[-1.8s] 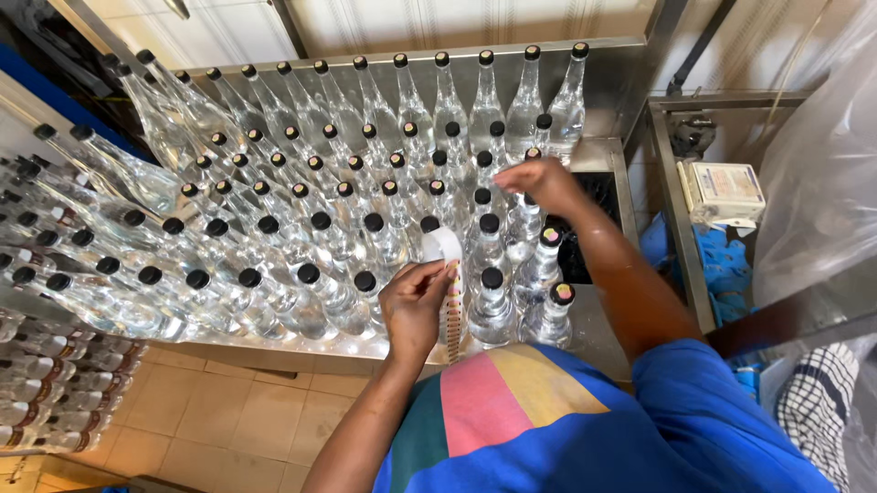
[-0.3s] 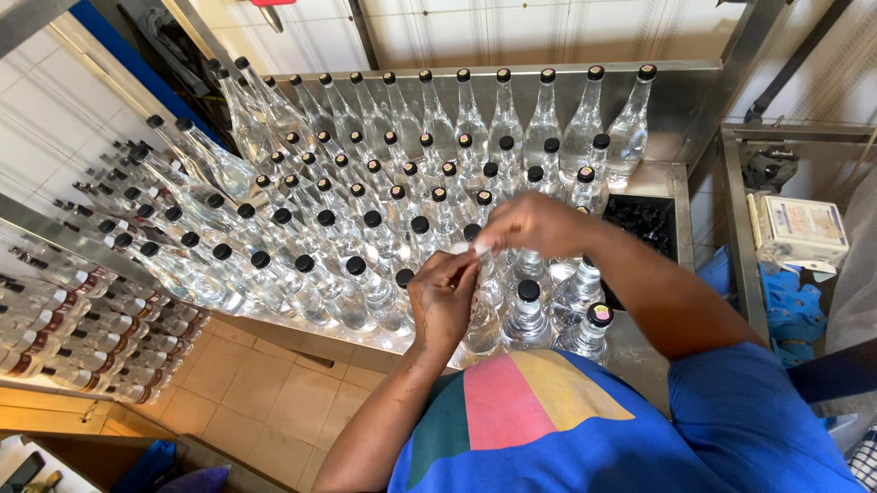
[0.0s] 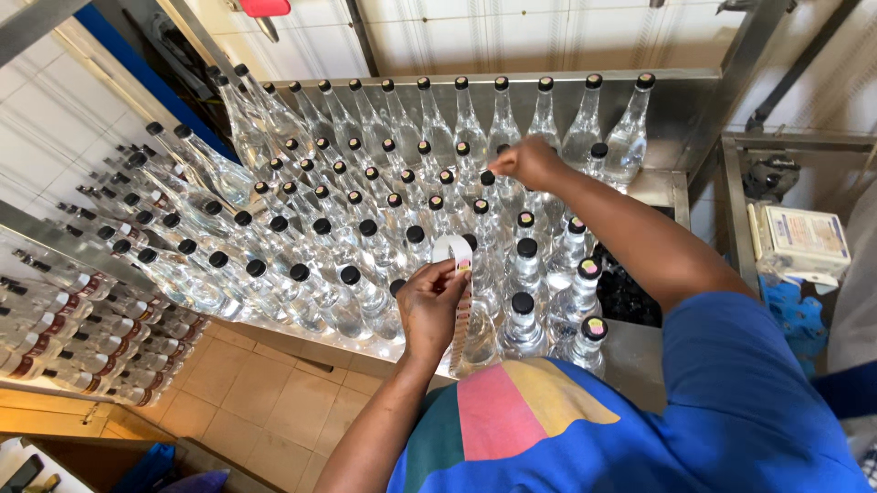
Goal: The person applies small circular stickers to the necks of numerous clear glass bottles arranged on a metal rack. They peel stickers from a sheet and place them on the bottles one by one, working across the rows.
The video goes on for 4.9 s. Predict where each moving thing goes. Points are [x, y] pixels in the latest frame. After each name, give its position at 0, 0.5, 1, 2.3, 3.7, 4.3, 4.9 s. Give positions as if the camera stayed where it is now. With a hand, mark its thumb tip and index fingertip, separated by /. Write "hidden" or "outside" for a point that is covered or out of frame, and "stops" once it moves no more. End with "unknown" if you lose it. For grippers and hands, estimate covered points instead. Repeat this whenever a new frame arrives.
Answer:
white backing strip of round stickers: [462, 281] [460, 285] [455, 292] [462, 300] [455, 304] [470, 309] [454, 302]
left hand: [469, 277]/[463, 264] [462, 274]/[455, 266] [454, 264]/[446, 265] [448, 271]/[450, 262] [442, 282]/[435, 274] [461, 283]/[455, 270] [443, 291]/[436, 271]
right hand: [491, 175]/[488, 170] [505, 191]/[483, 176] [457, 237]/[445, 232] [453, 253]/[445, 251] [513, 161]/[529, 153] [459, 272]/[453, 267] [543, 190]/[532, 177]

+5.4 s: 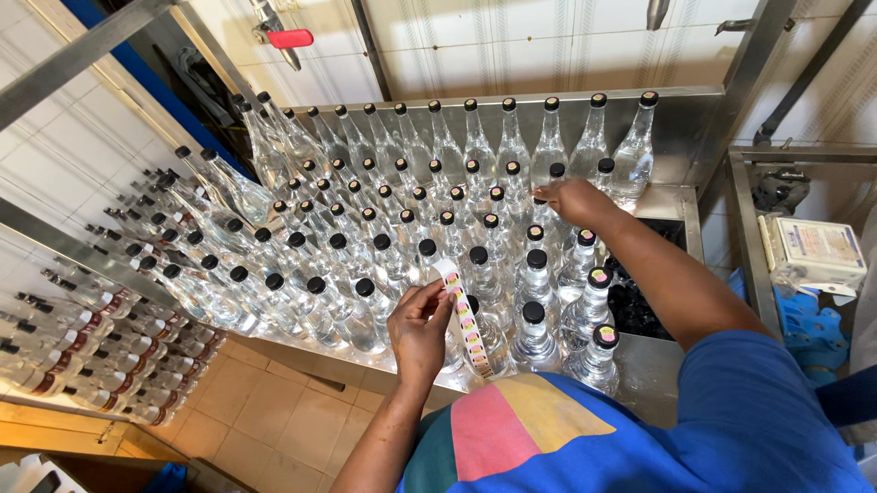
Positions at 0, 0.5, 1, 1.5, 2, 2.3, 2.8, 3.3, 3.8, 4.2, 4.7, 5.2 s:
white backing strip of round stickers: [462, 307] [465, 304] [479, 310] [467, 288] [471, 300] [472, 304] [475, 298] [494, 339] [476, 371] [488, 380] [467, 336] [464, 339]
round pink and yellow sticker: hidden hidden hidden hidden hidden hidden hidden [497, 323] [525, 308] [545, 298] stops
left hand: [452, 296]/[446, 278] [455, 287]/[450, 281] [481, 294]/[475, 282] [470, 296]/[466, 284] [468, 292]/[464, 281] [470, 296]/[464, 284] [474, 297]/[470, 285] [498, 331]/[500, 325] [479, 364]/[486, 366] [476, 393]/[486, 382] [468, 336]/[475, 320] [473, 331]/[477, 323]
right hand: [552, 204]/[535, 199] [529, 213]/[513, 204] [476, 285]/[464, 276] [555, 159]/[549, 150] [568, 184]/[549, 169] [566, 184]/[564, 164] [552, 209]/[553, 186] [492, 330]/[489, 313] [509, 348]/[503, 342] [543, 305]/[544, 289] [546, 313]/[547, 297] [460, 335]/[460, 312]

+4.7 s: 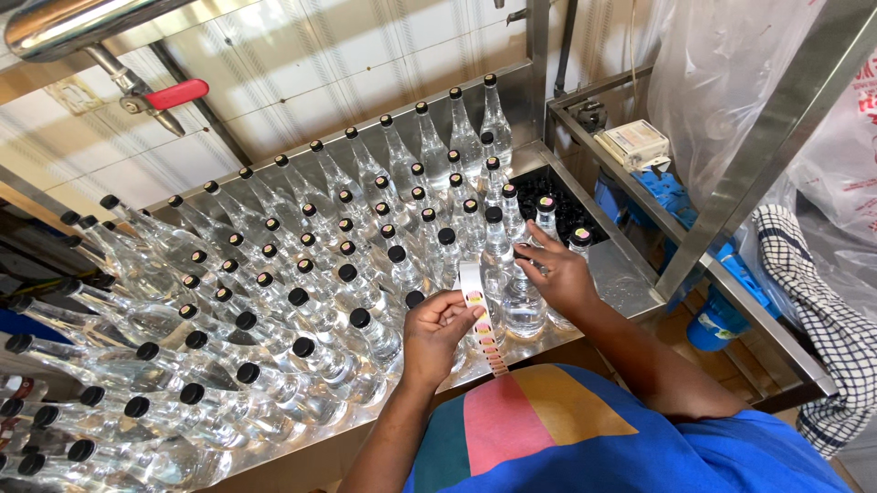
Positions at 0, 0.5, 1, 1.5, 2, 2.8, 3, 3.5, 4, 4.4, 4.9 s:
white backing strip of round stickers: [478, 312] [486, 308] [460, 299] [429, 325] [427, 325] [454, 308] [455, 299] [418, 319] [431, 323] [431, 342] [397, 335]
round pink and yellow sticker: hidden [484, 292] [478, 226] [487, 214] stops
left hand: [480, 312]/[477, 296] [486, 301]/[484, 293] [454, 293]/[451, 284] [413, 303]/[414, 296] [415, 309]/[413, 299] [458, 298]/[455, 298] [457, 301]/[456, 300] [416, 303]/[405, 297] [434, 310]/[426, 305] [438, 334]/[432, 325] [397, 334]/[389, 320]
right hand: [521, 263]/[517, 249] [486, 302]/[476, 283] [492, 227]/[481, 226] [497, 224]/[480, 212] [501, 225]/[484, 210] [458, 296]/[448, 289] [463, 275]/[452, 275] [464, 288]/[458, 278] [462, 292]/[461, 266] [433, 329]/[424, 323] [457, 250]/[441, 236]

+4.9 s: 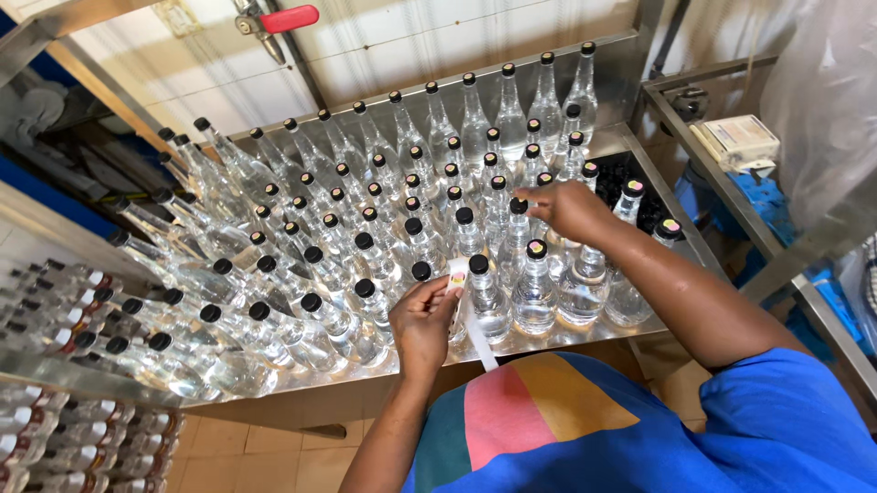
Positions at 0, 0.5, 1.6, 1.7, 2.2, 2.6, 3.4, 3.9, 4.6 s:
white backing strip of round stickers: [459, 293] [462, 287] [450, 302] [445, 309] [424, 303] [409, 321] [427, 303] [401, 301] [404, 301]
round pink and yellow sticker: hidden hidden [448, 292] [446, 300] [476, 256] hidden hidden [477, 259] [477, 259]
round pink and yellow sticker: hidden hidden hidden hidden hidden hidden [423, 285] [462, 210] [461, 211]
left hand: [459, 292]/[453, 277] [462, 281]/[455, 274] [450, 304]/[443, 300] [448, 306]/[442, 301] [428, 309]/[425, 302] [421, 300]/[417, 296] [434, 293]/[434, 281] [399, 283]/[394, 275] [405, 278]/[399, 275]
right hand: [530, 221]/[516, 204] [527, 229]/[511, 212] [478, 281]/[465, 269] [449, 317]/[443, 291] [478, 264]/[475, 251] [480, 281]/[474, 261] [432, 279]/[429, 281] [470, 223]/[461, 210] [469, 223]/[471, 195]

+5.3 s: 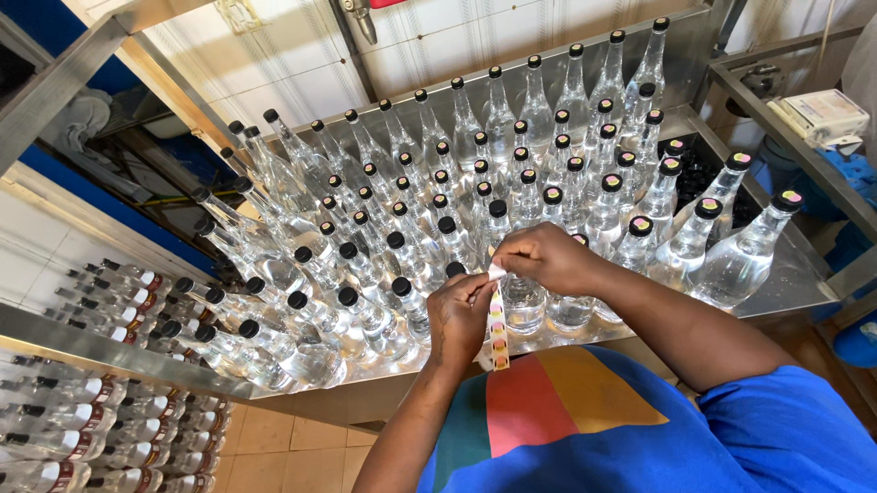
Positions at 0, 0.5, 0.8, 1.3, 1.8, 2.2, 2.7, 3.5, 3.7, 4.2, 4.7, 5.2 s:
white backing strip of round stickers: [497, 312] [479, 309] [478, 314] [479, 319] [480, 323] [475, 310] [454, 338] [457, 335] [460, 328] [444, 336] [444, 330] [431, 325]
round pink and yellow sticker: [496, 264] [496, 203] stops
round pink and yellow sticker: hidden hidden hidden [473, 294] [476, 296] [486, 271] [510, 248] stops
round pink and yellow sticker: hidden hidden hidden hidden hidden hidden hidden hidden hidden [444, 311] [446, 279] [451, 266]
left hand: [496, 286]/[496, 276] [477, 295]/[475, 286] [474, 297]/[472, 289] [474, 300]/[472, 291] [485, 303]/[480, 289] [477, 321]/[473, 302] [461, 332]/[457, 321] [463, 315]/[465, 310] [475, 331]/[469, 316] [450, 331]/[446, 309] [444, 331]/[444, 316] [431, 321]/[428, 307]
right hand: [496, 262]/[501, 274] [503, 208]/[495, 203] [517, 214]/[492, 207] [520, 233]/[491, 208] [478, 299]/[474, 287] [498, 268]/[487, 264] [513, 259]/[509, 248] [456, 334]/[453, 310] [460, 324]/[461, 314] [446, 328]/[441, 302] [457, 277]/[449, 273] [462, 278]/[450, 271]

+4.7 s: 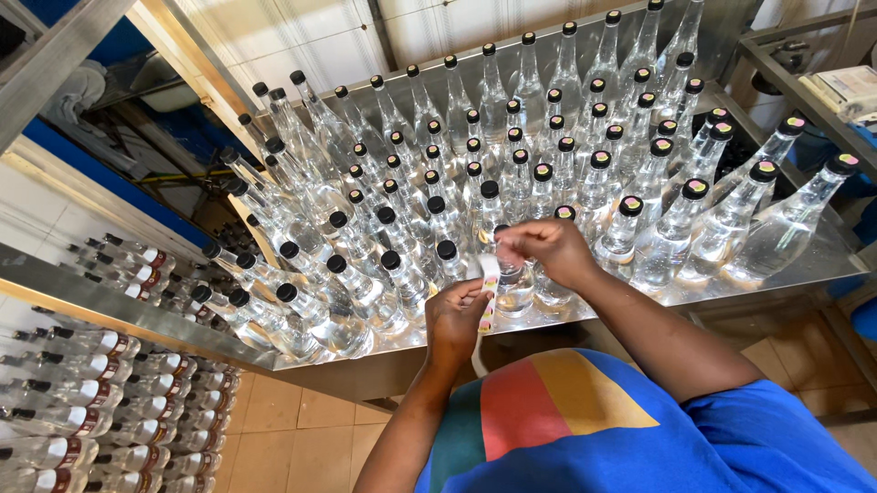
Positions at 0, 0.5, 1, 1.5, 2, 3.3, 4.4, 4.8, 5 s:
white backing strip of round stickers: [488, 294] [476, 290] [483, 288] [484, 281] [472, 289] [428, 288] [435, 280] [437, 279] [424, 277]
round pink and yellow sticker: hidden [473, 269] [481, 268] [487, 241] [487, 187] [485, 188] [485, 188] hidden hidden
round pink and yellow sticker: hidden hidden hidden hidden hidden [424, 274] [433, 276] [436, 197] [434, 202]
left hand: [489, 295]/[488, 281] [477, 284]/[473, 272] [480, 282]/[476, 266] [479, 284]/[481, 269] [465, 277]/[465, 265] [428, 281]/[423, 272] [444, 282]/[438, 278] [441, 289]/[438, 290] [428, 282]/[425, 284]
right hand: [507, 239]/[497, 236] [507, 242]/[495, 235] [492, 273]/[488, 258] [492, 243]/[486, 244] [501, 197]/[481, 187] [446, 241]/[440, 236] [436, 274]/[427, 274] [442, 196]/[437, 196] [444, 206]/[425, 199]

